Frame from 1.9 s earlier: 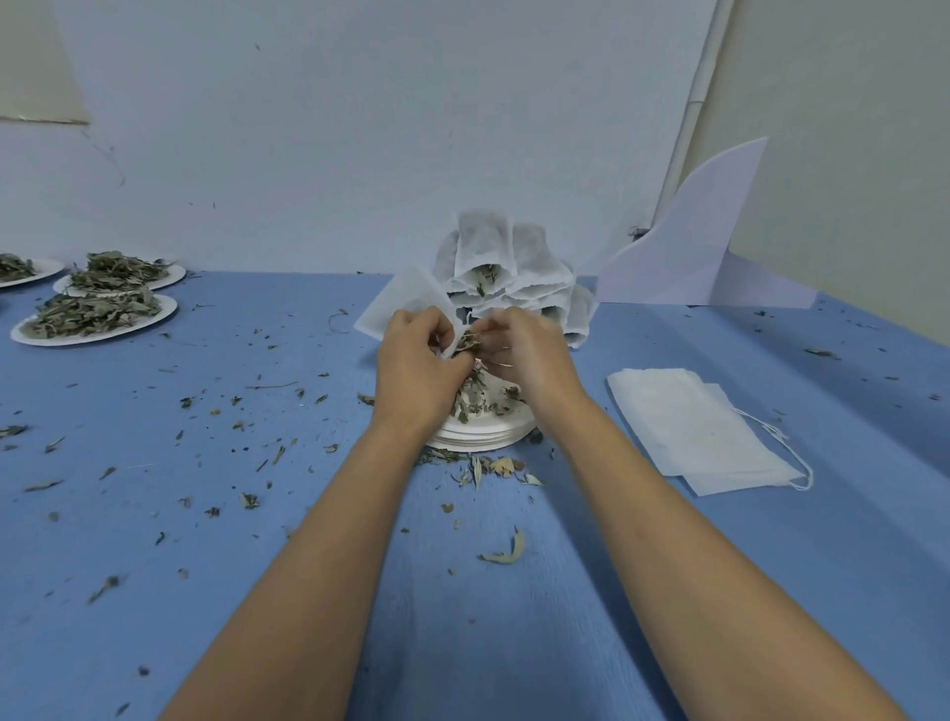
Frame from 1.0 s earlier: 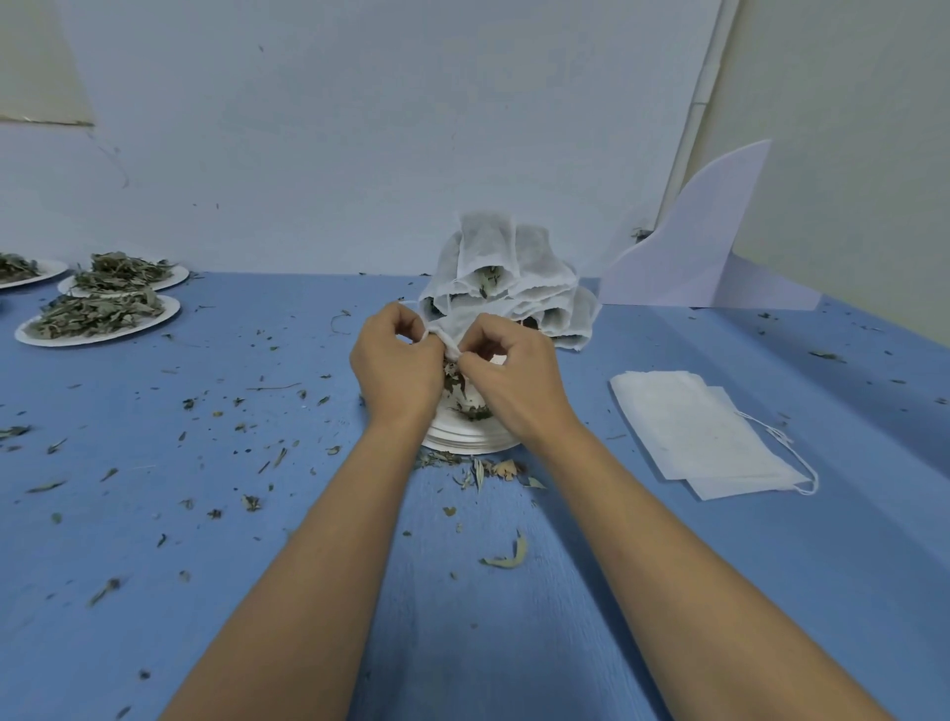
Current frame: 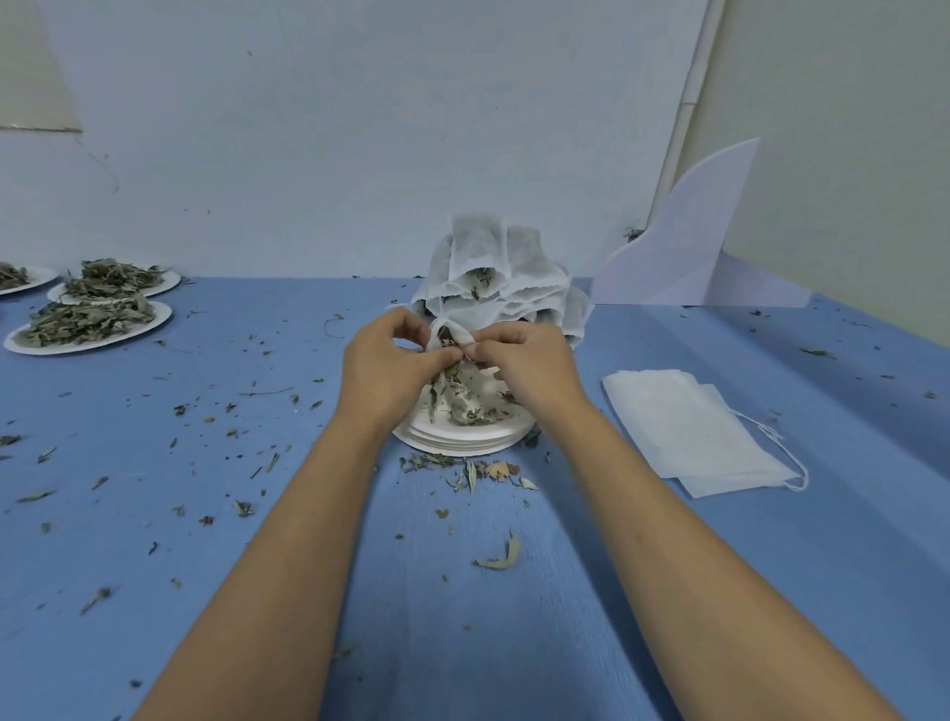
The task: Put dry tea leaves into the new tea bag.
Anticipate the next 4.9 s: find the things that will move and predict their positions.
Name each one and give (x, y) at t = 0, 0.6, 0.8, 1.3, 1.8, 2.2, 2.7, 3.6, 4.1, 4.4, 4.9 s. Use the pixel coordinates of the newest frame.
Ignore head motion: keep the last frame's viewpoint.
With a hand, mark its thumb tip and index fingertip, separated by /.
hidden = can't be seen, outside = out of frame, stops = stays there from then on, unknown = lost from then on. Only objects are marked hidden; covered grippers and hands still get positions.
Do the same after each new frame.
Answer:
white drawstring tea bag: (451, 333) (442, 323) (459, 320) (470, 321) (466, 323) (445, 329) (438, 336) (421, 343) (453, 337) (455, 338) (478, 348)
bunch of dry tea leaves: (462, 384) (448, 376) (460, 373) (462, 356) (461, 351) (454, 352) hidden hidden (451, 334) (450, 337) (442, 326)
left hand: (463, 347)/(431, 346) (438, 338)/(412, 343) (445, 356)/(434, 346) (443, 347)/(446, 348) (461, 355)/(440, 325) (465, 348)/(437, 322) (429, 328)/(418, 340) (397, 341)/(399, 316) (419, 319)/(420, 307) (426, 320)/(432, 328) (467, 347)/(494, 336)
right hand: (467, 347)/(462, 339) (461, 345)/(451, 345) (476, 343)/(468, 344) (486, 350)/(481, 344) (481, 345)/(479, 341) (467, 343)/(463, 342) (450, 344)/(444, 342) (431, 352)/(428, 349) (484, 322)/(483, 323) (454, 347)/(458, 310) (487, 340)/(494, 318)

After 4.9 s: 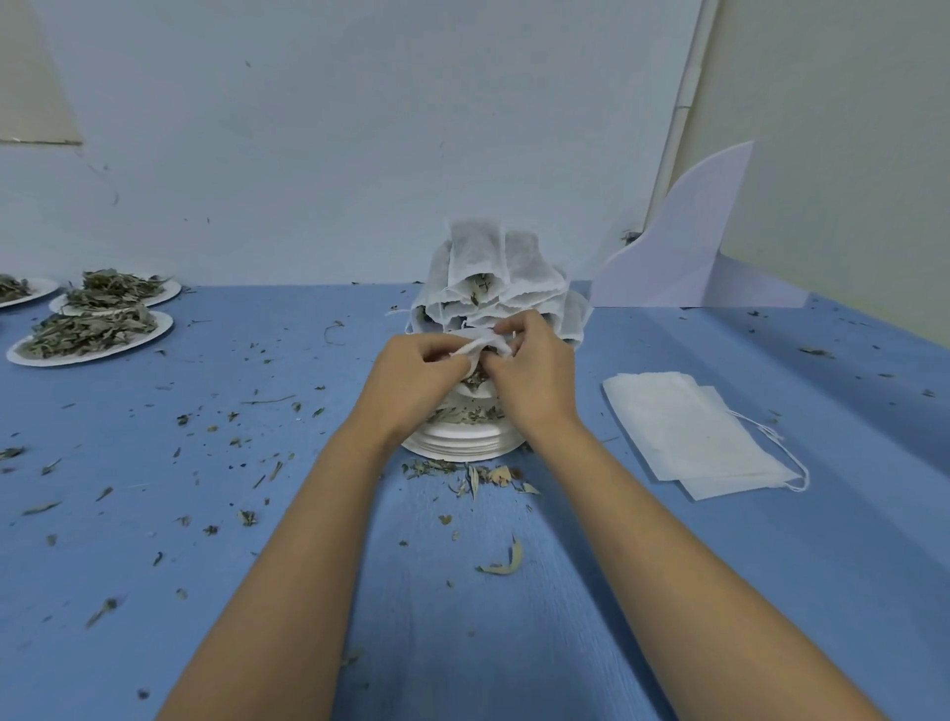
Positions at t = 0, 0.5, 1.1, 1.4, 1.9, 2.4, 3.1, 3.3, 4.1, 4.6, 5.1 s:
white drawstring tea bag: (478, 354) (437, 337) (417, 324) (420, 325) (474, 330) (430, 334) (452, 340) (462, 335) (397, 316) (442, 330) (481, 337)
bunch of dry tea leaves: (442, 333) (435, 322) (416, 307) (417, 313) hidden hidden hidden hidden hidden hidden hidden
left hand: (467, 353)/(494, 342) (401, 315)/(422, 300) (381, 302)/(397, 287) (391, 307)/(400, 287) (469, 330)/(491, 308) (480, 360)/(470, 321) (454, 338)/(445, 336) (459, 337)/(469, 330) (378, 297)/(381, 292) (430, 322)/(444, 309) (479, 351)/(493, 320)
right hand: (488, 345)/(494, 324) (494, 372)/(517, 397) (479, 392)/(459, 393) (481, 399)/(454, 394) (485, 331)/(472, 316) (479, 334)/(456, 344) (445, 338)/(441, 313) (470, 335)/(464, 326) (451, 398)/(438, 416) (464, 330)/(443, 321) (486, 341)/(477, 327)

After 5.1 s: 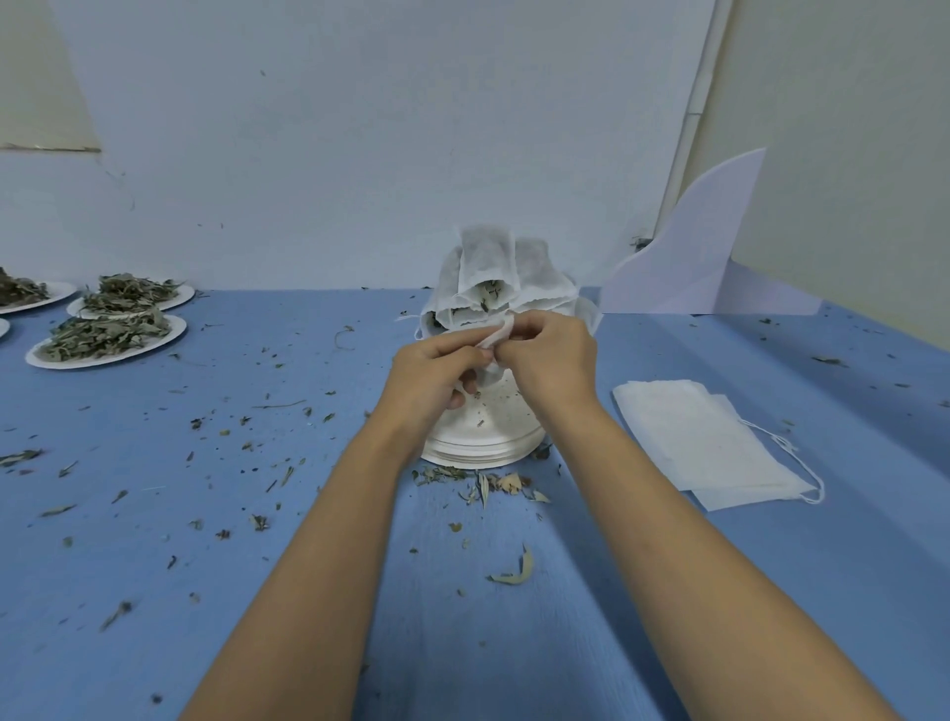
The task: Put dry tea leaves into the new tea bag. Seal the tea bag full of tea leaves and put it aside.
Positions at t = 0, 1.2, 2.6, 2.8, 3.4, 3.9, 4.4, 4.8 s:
white drawstring tea bag: (493, 345) (463, 334) (416, 286) (409, 292) (390, 311) stops
white drawstring tea bag: (695, 436) (695, 436) (695, 436) (695, 436) (695, 436) (714, 436) (716, 434) (648, 336)
left hand: (489, 358)/(504, 327) (423, 336)/(435, 320) (397, 328)/(404, 309) (382, 331)/(389, 311) (525, 350)/(545, 327) (541, 369)/(567, 356) (537, 368)/(563, 361) (572, 325)/(586, 352)
right hand: (496, 348)/(488, 334) (496, 323)/(486, 301) (405, 316)/(414, 294) (386, 306)/(388, 276) (599, 403)/(638, 385) (654, 413)/(642, 407) (636, 394)/(638, 405) (606, 343)/(606, 324)

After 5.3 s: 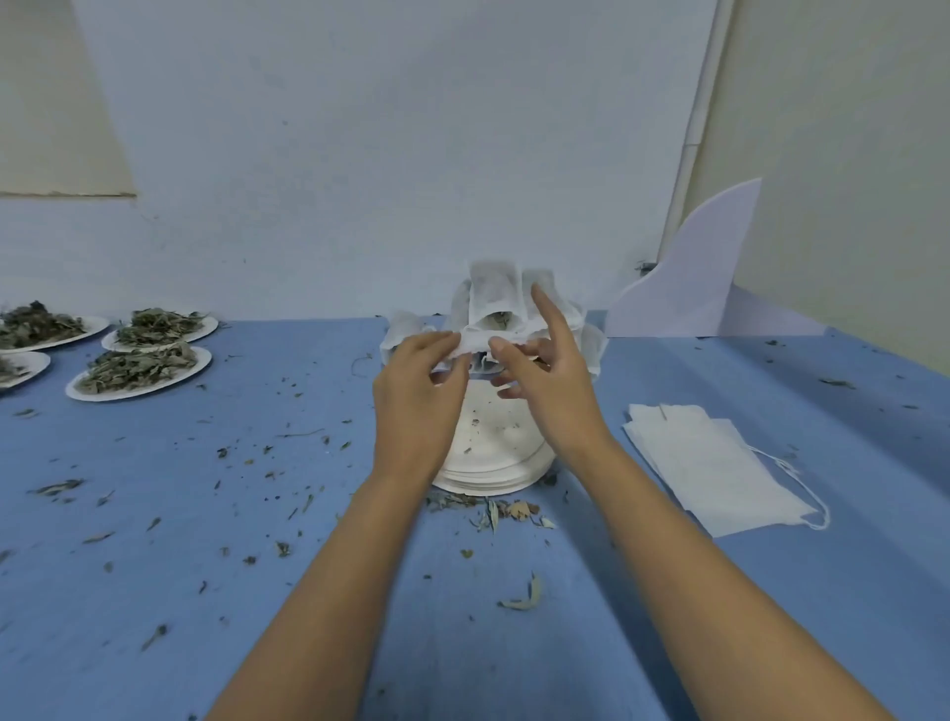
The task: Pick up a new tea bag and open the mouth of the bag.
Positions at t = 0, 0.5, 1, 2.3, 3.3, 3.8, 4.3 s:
white drawstring tea bag: (478, 345) (453, 379) (425, 370) (231, 333) (89, 338) (192, 300) (380, 351)
white paper plate: (140, 373) (140, 373) (140, 373) (140, 373) (158, 370) (292, 353) (471, 405)
bunch of dry tea leaves: (138, 366) (138, 366) (138, 366) (138, 366) (161, 365) (300, 344) (469, 394)
left hand: (462, 349)/(457, 328) (423, 382)/(429, 370) (405, 374)/(405, 374) (184, 333)/(190, 315) (48, 350)/(70, 363) (161, 324)/(183, 322) (345, 384)/(375, 395)
right hand: (493, 340)/(519, 290) (472, 369)/(457, 369) (449, 364)/(443, 368) (244, 346)/(264, 321) (215, 360)/(219, 385) (368, 347)/(358, 345) (549, 394)/(533, 417)

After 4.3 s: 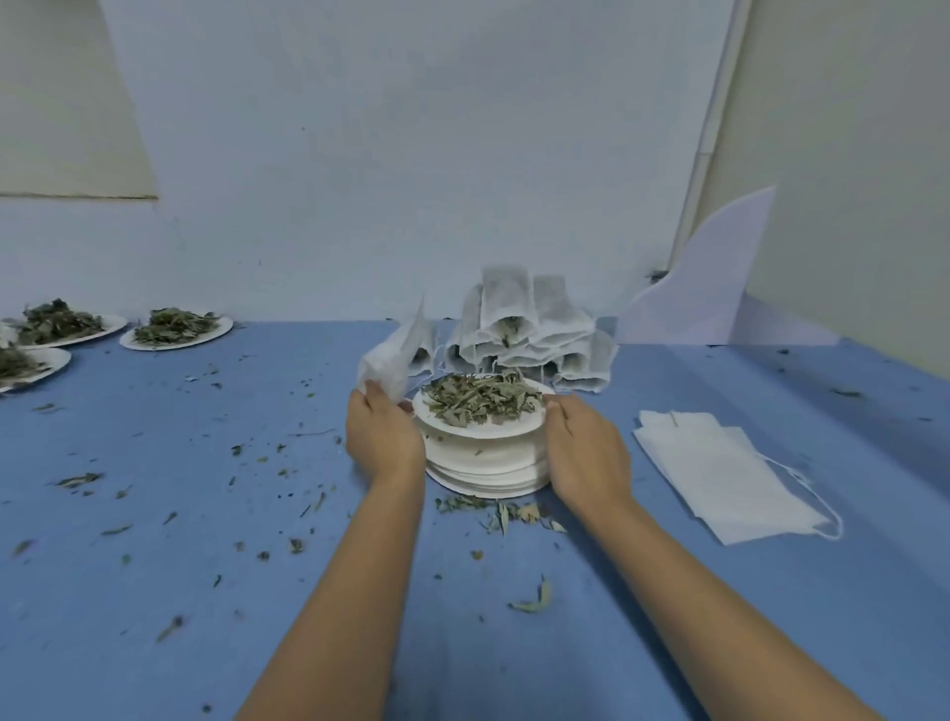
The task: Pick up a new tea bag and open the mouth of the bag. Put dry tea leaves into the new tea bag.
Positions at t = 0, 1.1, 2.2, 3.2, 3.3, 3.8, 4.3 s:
white drawstring tea bag: (393, 352) (367, 351) (400, 365) (413, 366) (413, 366) (411, 360) (449, 370)
white paper plate: (484, 407) (488, 442) stops
bunch of dry tea leaves: (481, 397) (461, 413) (471, 409) (467, 406) (466, 408) (471, 403) (506, 359)
left hand: (359, 384)/(387, 396) (328, 370)/(353, 371) (362, 392)/(368, 367) (388, 391)/(389, 363) (387, 391)/(390, 365) (389, 376)/(382, 353) (420, 372)/(416, 372)
right hand: (561, 399)/(543, 421) (430, 443)/(437, 366) (456, 420)/(451, 387) (447, 417)/(479, 407) (464, 417)/(482, 421) (498, 395)/(497, 415) (505, 347)/(517, 340)

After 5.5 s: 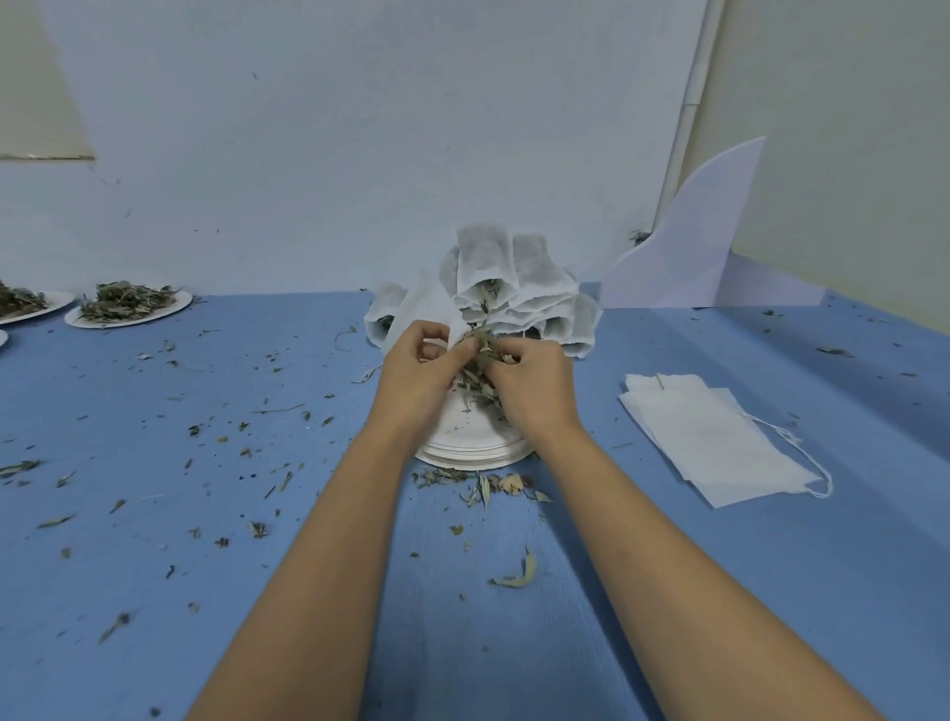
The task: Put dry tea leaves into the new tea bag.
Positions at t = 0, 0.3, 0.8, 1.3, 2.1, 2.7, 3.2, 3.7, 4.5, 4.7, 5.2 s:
white drawstring tea bag: (427, 308) (407, 303) (421, 296) (433, 303) (403, 309) (438, 296) (440, 295) (452, 292) (448, 299) (456, 289) (429, 291)
bunch of dry tea leaves: (481, 367) (482, 372) (481, 377) (495, 374) (469, 384) (474, 386) (476, 389) (470, 386) (461, 391) (467, 381) (459, 386)
left hand: (475, 334)/(460, 336) (462, 346)/(442, 331) (464, 340)/(463, 324) (513, 364)/(482, 323) (470, 356)/(448, 342) (474, 353)/(456, 340) (469, 356)/(463, 339) (447, 342)/(445, 343) (436, 340)/(431, 344) (445, 335)/(460, 329) (444, 333)/(430, 340)
right hand: (485, 357)/(467, 353) (483, 352)/(469, 371) (475, 336)/(463, 334) (512, 299)/(476, 333) (487, 301)/(490, 320) (485, 334)/(473, 320) (491, 335)/(476, 325) (482, 340)/(476, 341) (454, 354)/(457, 347) (478, 335)/(474, 333) (458, 335)/(457, 336)

